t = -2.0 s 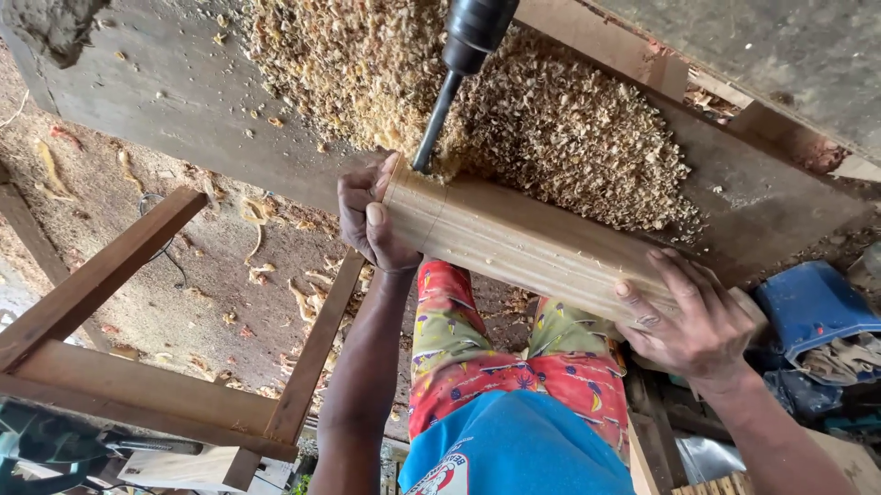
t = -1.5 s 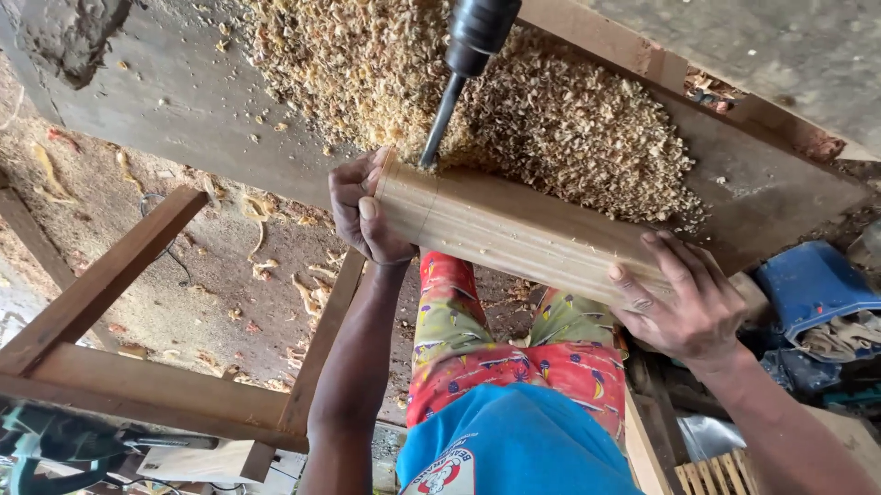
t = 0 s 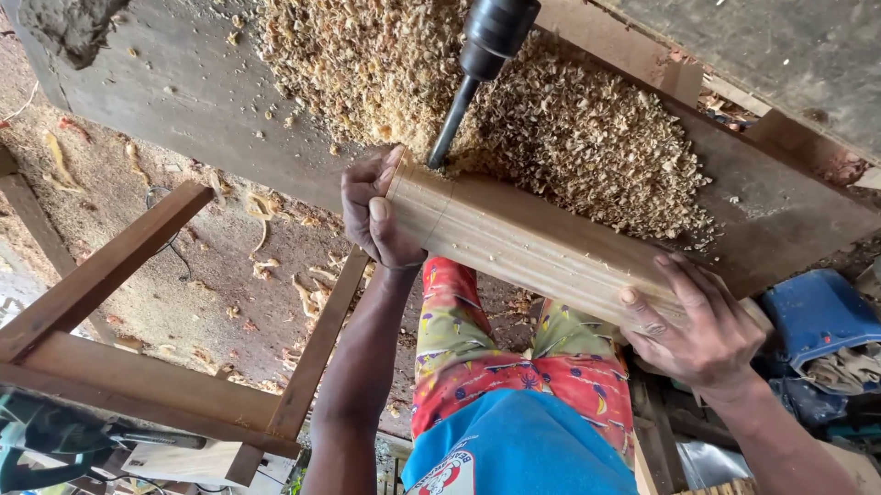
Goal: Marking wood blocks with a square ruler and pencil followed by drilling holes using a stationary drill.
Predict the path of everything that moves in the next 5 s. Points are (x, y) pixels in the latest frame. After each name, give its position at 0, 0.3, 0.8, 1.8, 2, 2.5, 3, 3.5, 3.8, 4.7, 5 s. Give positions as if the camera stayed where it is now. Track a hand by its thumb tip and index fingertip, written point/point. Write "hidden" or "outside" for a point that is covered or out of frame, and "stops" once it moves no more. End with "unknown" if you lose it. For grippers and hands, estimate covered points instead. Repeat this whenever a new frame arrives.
wood block with two mortise slots: (551, 250) (556, 253) (557, 252) (558, 251) (556, 251) (535, 245) (548, 248) (545, 247) (540, 250) (519, 242) (525, 249)
left hand: (383, 206)/(389, 206) (384, 209)/(388, 211) (388, 209)/(398, 207) (385, 209)/(392, 214) (386, 209)/(393, 210) (370, 206)/(380, 206) (380, 209)/(388, 209) (383, 206)/(389, 211) (379, 203)/(390, 201) (364, 191)/(381, 173) (373, 197)/(392, 167)
right hand: (616, 318)/(632, 297) (620, 321)/(638, 297) (638, 302)/(632, 291) (627, 317)/(637, 294) (631, 319)/(633, 293) (621, 301)/(621, 291) (622, 307)/(627, 289) (611, 316)/(625, 291) (612, 303)/(617, 292) (585, 309)/(599, 298) (607, 306)/(602, 305)

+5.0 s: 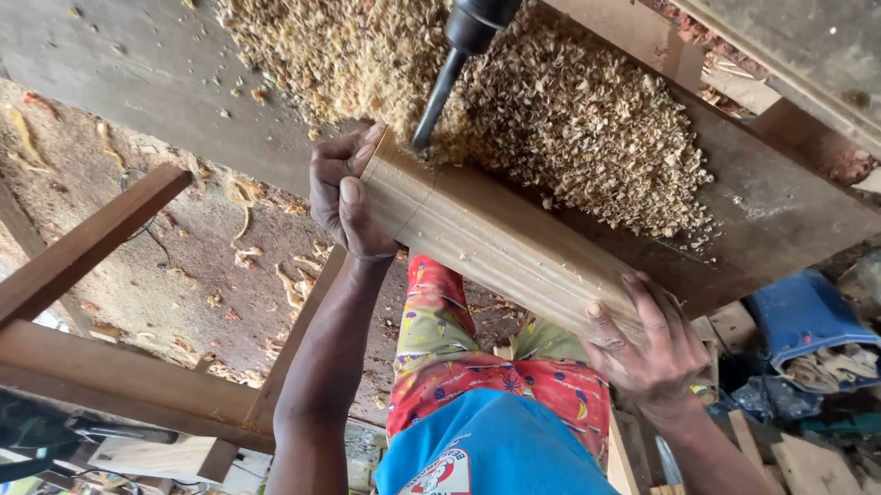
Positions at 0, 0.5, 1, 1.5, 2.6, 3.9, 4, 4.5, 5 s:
wood block with two mortise slots: (516, 245) (521, 246) (504, 229) (535, 239) (517, 255) (631, 490) outside outside outside
left hand: (351, 182)/(374, 150) (356, 183)/(371, 180) (335, 183)/(356, 160) (355, 197)/(366, 196) (341, 199)/(361, 195) (400, 472)/(406, 424) outside/(412, 462) outside outside
right hand: (600, 306)/(597, 306) (587, 314)/(598, 307) (577, 312)/(592, 295) (616, 304)/(626, 286) (582, 321)/(581, 302) outside outside outside outside

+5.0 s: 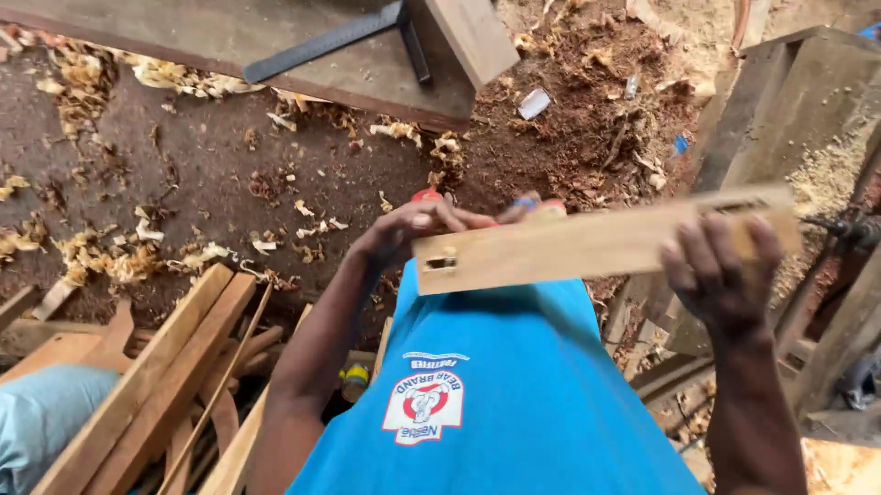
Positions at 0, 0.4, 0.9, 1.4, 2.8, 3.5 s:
wood block with two mortise slots: (606, 242) (490, 167) (245, 146) (58, 35) outside outside
wood block with dark streak and mortise slot: (472, 34) (472, 34) (472, 34) outside outside outside
left hand: (428, 221)/(465, 229) (410, 247)/(466, 216) (286, 184)/(277, 144) (83, 74)/(138, 52) outside outside
right hand: (676, 245)/(674, 243) (546, 131)/(522, 133) outside outside outside outside

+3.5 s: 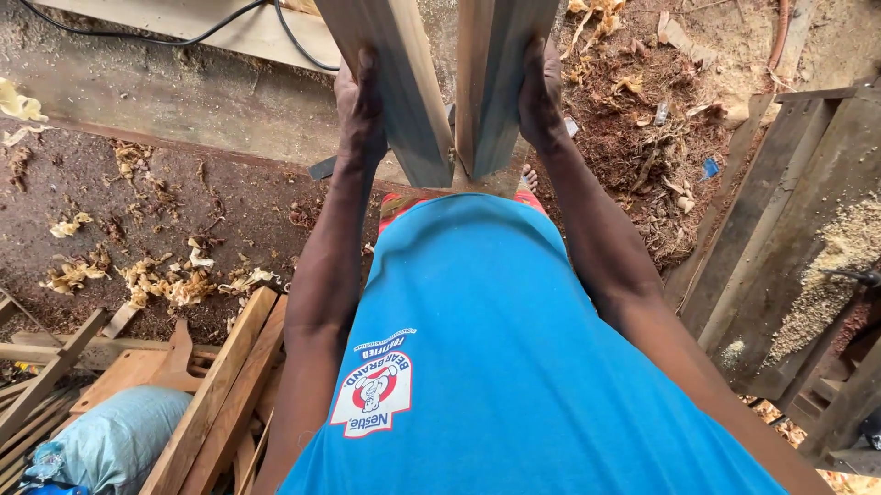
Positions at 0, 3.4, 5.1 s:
wood block with two mortise slots: (396, 76) (243, 101) (266, 65)
wood block with dark streak and mortise slot: (500, 76) (621, 96) (343, 235)
left hand: (367, 56)/(369, 32) (200, 34)/(244, 44) (329, 258)/(331, 213)
right hand: (535, 43)/(519, 25) (702, 90)/(680, 45) unknown

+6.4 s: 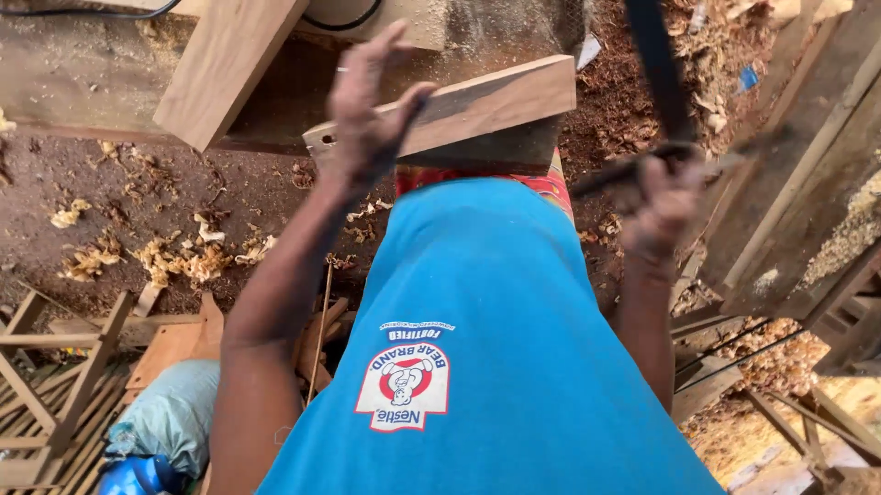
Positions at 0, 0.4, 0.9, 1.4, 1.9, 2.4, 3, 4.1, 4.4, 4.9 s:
black metal try square: (661, 76) (405, 35) (433, 113) (449, 110) (452, 110) (450, 111) (450, 110) (533, 97) (538, 99) (540, 108)
pen with black cap: (741, 151) (713, 151) (683, 151) (658, 138) (636, 136) (605, 133) (602, 130) (585, 146) stops
left hand: (425, 81)/(396, 21) (434, 39)/outside (455, 125)/(465, 92) (462, 121)/(473, 89) (463, 119)/(479, 90) (462, 117)/(480, 89) (463, 117)/(481, 88) (535, 34)/(519, 53) (536, 156)/(530, 81) (539, 152)/(559, 100)
right hand: (652, 157)/(721, 152) (483, 176)/(481, 161) (667, 129)/(634, 132) (651, 116)/(638, 109) (619, 112)/(621, 106) (588, 114)/(589, 100) (586, 112)/(584, 97) (552, 146)/(544, 150) (552, 135)/(551, 148) (554, 137)/(546, 136)

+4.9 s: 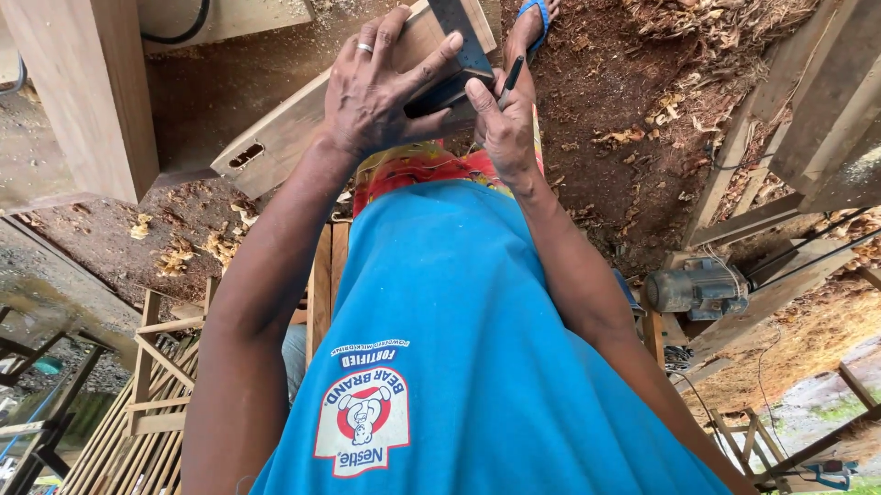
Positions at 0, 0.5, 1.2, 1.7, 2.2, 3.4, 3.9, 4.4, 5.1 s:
wood block with two mortise slots: (85, 85) (85, 85) (85, 85) (85, 85) (85, 85) (85, 85) (85, 85) (148, 222) (234, 290)
black metal try square: (461, 39) (465, 40) (465, 45) (459, 43) (451, 28) outside hidden hidden hidden
pen with black cap: (511, 78) (512, 77) (512, 80) (661, 3) (514, 10) outside hidden hidden hidden
left hand: (460, 108)/(456, 37) (459, 107)/(457, 36) (458, 109)/(457, 39) (451, 106)/(453, 37) (454, 111)/(454, 32) outside (147, 121)/(46, 114) (159, 192)/(124, 201) (302, 306)/(283, 287)
right hand: (472, 84)/(465, 85) (469, 84)/(470, 86) (469, 86)/(473, 81) outside outside outside outside/(467, 472) (353, 173)/(290, 70) (376, 146)/(378, 82)

